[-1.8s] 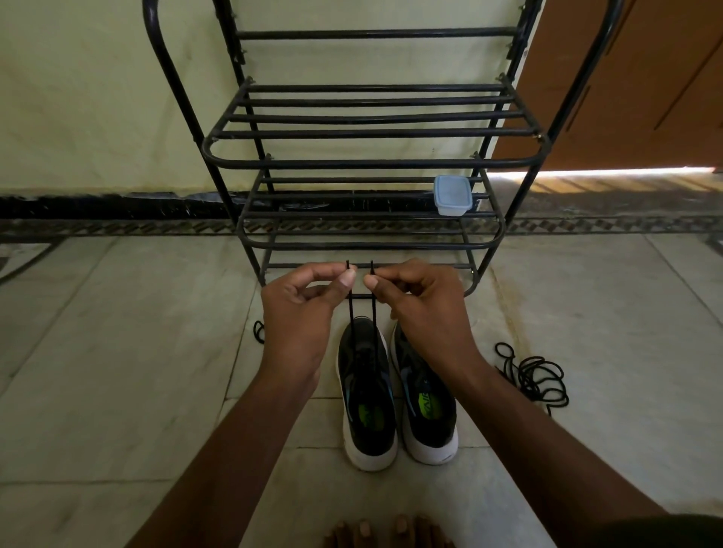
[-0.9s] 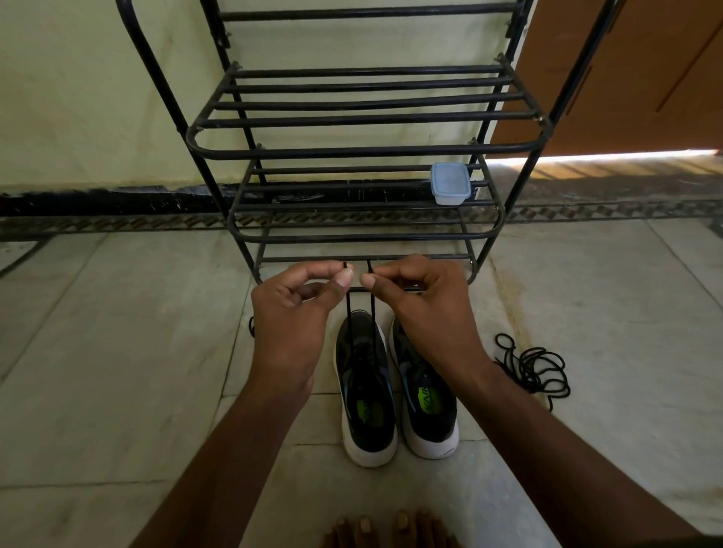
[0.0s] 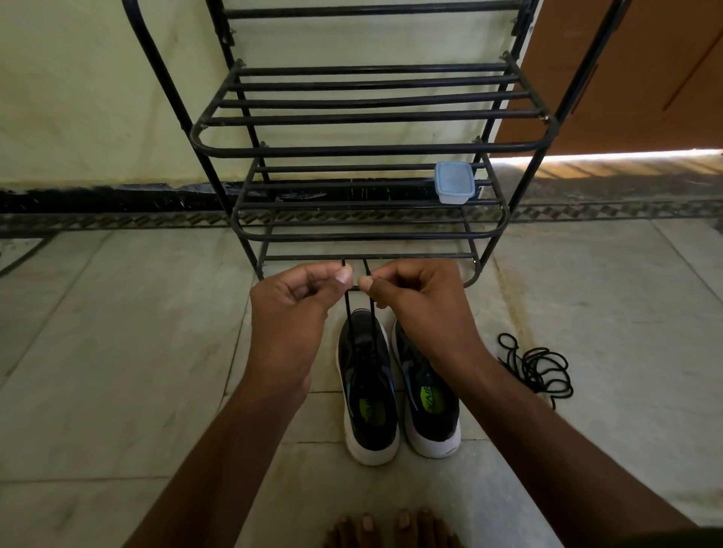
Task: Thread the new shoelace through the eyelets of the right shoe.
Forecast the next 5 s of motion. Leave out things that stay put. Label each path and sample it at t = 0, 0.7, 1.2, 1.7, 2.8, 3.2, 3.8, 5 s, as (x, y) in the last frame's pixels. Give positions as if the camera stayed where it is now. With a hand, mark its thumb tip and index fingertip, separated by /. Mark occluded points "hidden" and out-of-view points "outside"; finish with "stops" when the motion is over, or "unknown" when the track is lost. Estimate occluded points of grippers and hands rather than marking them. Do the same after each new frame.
black shoelace: (361, 330) (365, 330) (366, 330) (367, 355) (367, 384) (347, 362) (354, 366) (371, 357)
left hand: (345, 273)/(343, 264) (347, 272)/(346, 264) (344, 273)/(344, 266) (360, 378)/(354, 354) (386, 368)/(379, 366) (305, 348)/(311, 353) (335, 321)/(336, 335) (360, 346)/(353, 339)
right hand: (365, 274)/(363, 286) (369, 275)/(366, 287) (374, 277)/(373, 288) (391, 351)/(386, 339) (378, 410)/(375, 420) (344, 396)/(335, 377) (362, 383)/(359, 387) (408, 347)/(398, 347)

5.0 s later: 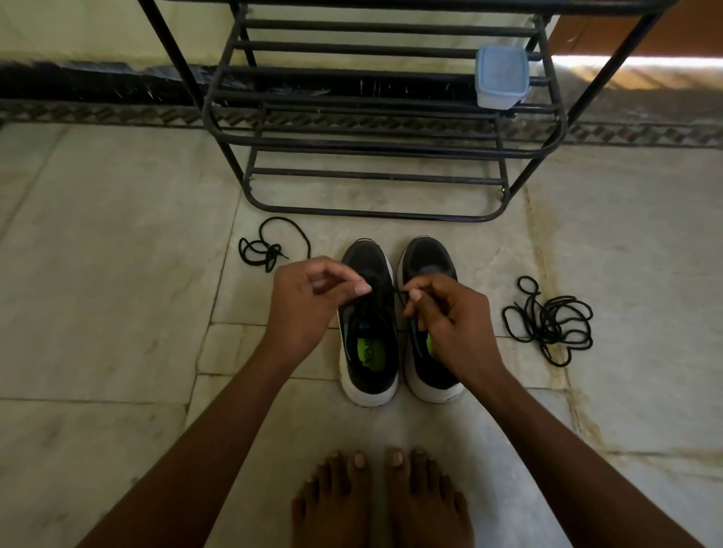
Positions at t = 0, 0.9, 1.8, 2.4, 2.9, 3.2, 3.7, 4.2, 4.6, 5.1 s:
black shoelace: (375, 299) (367, 312) (368, 305) (366, 304) (375, 302) (371, 308) (372, 304) (365, 324) (373, 306) (381, 306)
left hand: (362, 286)/(354, 278) (283, 319)/(281, 320) (346, 330)/(349, 297) (312, 293)/(331, 305) (362, 309)/(370, 311) (368, 313)/(362, 296) (355, 302)/(358, 301) (344, 278)/(343, 281) (364, 285)/(367, 296) (376, 304)/(377, 306)
right hand: (419, 290)/(407, 290) (464, 322)/(459, 323) (394, 322)/(397, 302) (398, 307)/(398, 321) (389, 299)/(381, 284) (386, 310)/(377, 307) (385, 305)/(381, 306) (379, 340)/(371, 331) (387, 301)/(379, 295) (397, 302)/(388, 285)

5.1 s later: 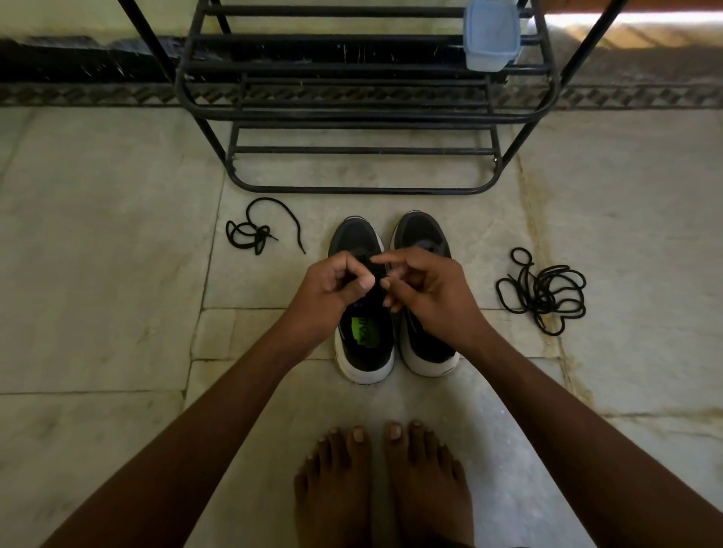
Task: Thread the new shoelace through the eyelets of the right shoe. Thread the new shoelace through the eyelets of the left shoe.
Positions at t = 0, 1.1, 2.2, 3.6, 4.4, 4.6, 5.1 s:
black shoelace: (373, 282) (360, 273) (361, 288) (350, 288) stops
left hand: (368, 281)/(369, 283) (351, 283)/(354, 263) (316, 293)/(318, 288) (279, 279)/(287, 271) (300, 247)/(291, 249) (298, 269)/(290, 271) (308, 256)/(300, 255)
right hand: (389, 278)/(380, 261) (370, 274)/(368, 274) (419, 281)/(439, 284) (360, 268)/(369, 254) (334, 241)/(323, 227) (329, 238)/(317, 226) (339, 238)/(326, 227)

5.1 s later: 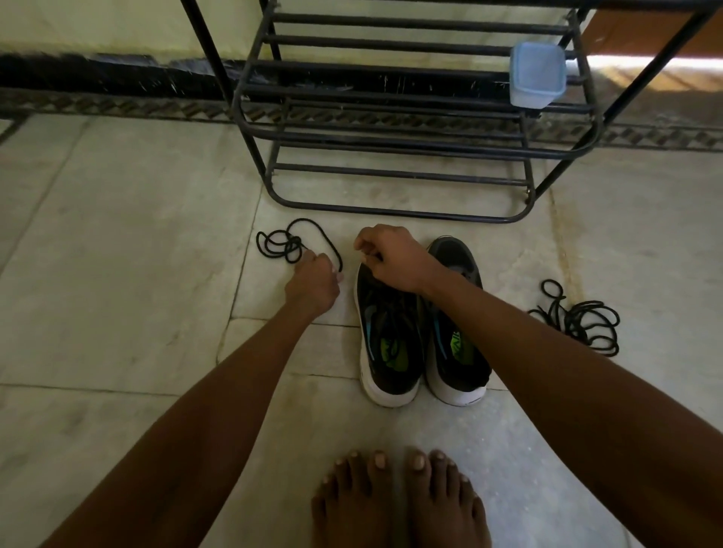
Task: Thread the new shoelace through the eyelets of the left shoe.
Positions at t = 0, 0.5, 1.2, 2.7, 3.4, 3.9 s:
black shoelace: (294, 242) (339, 272) (326, 255) (336, 259) (310, 291) (333, 294)
left hand: (338, 273)/(330, 271) (234, 314)/(226, 313) (292, 297)/(281, 249) (337, 256)/(343, 256) (261, 326)/(254, 313) (302, 304)/(303, 307)
right hand: (372, 258)/(360, 246) (347, 250)/(345, 247) (337, 243)/(337, 239) (337, 232)/(342, 230) (346, 246)/(335, 245) (343, 250)/(327, 251)

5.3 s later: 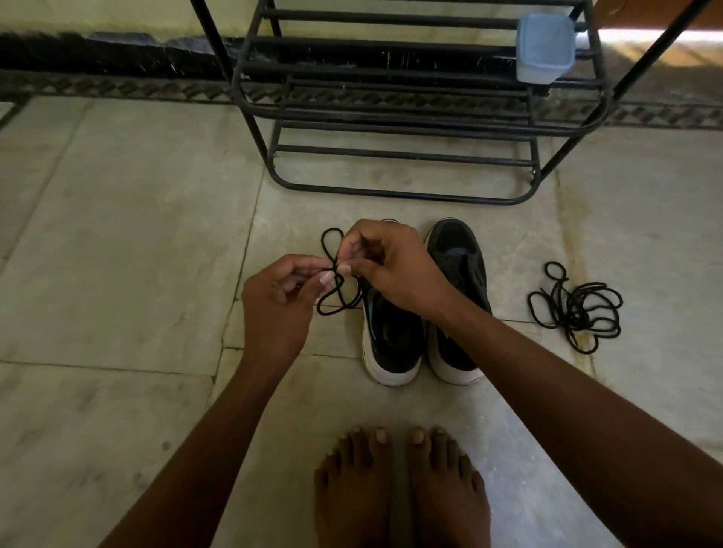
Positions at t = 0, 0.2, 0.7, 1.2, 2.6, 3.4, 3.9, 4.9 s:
black shoelace: (337, 275) (336, 275) (336, 259) (340, 267) (288, 274) (318, 266) (321, 262) (452, 308)
left hand: (326, 273)/(325, 266) (325, 273)/(323, 269) (330, 264)/(317, 240) (335, 259)/(344, 257) (289, 240)/(294, 236) (304, 241)/(321, 242) (320, 245)/(340, 250) (450, 289)/(454, 289)
right hand: (345, 264)/(346, 258) (339, 261)/(343, 256) (338, 263)/(331, 276) (342, 273)/(345, 294) (319, 313)/(331, 330) (344, 279)/(339, 304) (340, 294)/(348, 310) (465, 327)/(460, 307)

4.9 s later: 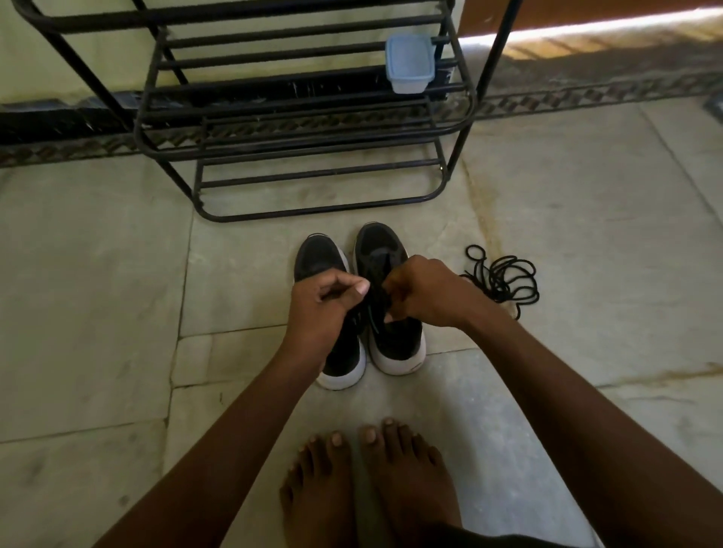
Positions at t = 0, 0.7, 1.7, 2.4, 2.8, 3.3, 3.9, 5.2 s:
black shoelace: (371, 303) (365, 368) (368, 369) (366, 365) (371, 371) (373, 372) stops
left hand: (362, 286)/(366, 285) (347, 291)/(351, 286) (349, 267)/(346, 264) (336, 253)/(341, 261) (377, 254)/(378, 252) (374, 256)/(381, 259) (375, 258)/(383, 255) (377, 262)/(388, 260)
right hand: (386, 318)/(382, 301) (389, 301)/(367, 286) (366, 274)/(370, 283) (379, 280)/(382, 282) (389, 279)/(402, 270) (398, 272)/(399, 264) (399, 265)/(399, 261) (402, 265)/(402, 263)

